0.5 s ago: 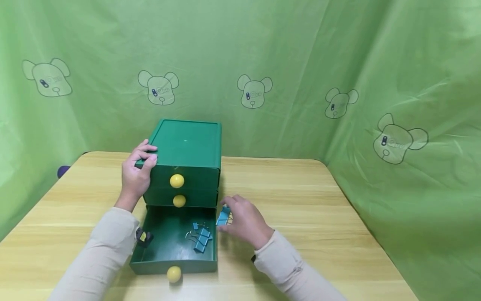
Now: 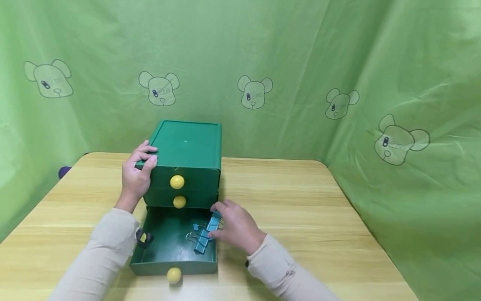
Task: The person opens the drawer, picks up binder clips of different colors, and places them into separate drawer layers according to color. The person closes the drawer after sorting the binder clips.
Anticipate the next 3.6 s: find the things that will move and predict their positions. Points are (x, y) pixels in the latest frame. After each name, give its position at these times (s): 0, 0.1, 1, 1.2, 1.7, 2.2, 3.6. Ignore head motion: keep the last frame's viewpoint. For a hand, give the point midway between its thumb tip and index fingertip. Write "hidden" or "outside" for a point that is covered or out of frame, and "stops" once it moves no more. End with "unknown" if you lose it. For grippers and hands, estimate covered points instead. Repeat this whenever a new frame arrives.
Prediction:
blue binder clips: (213, 222) (212, 223) (202, 224) (200, 224) (191, 230) (191, 230) hidden
green plastic drawer with yellow knob: (175, 247) (175, 247) (175, 247) (175, 247) (175, 247) (175, 247) (180, 220)
right hand: (222, 222) (221, 222) (210, 223) (209, 222) (215, 214) (231, 214) (227, 210)

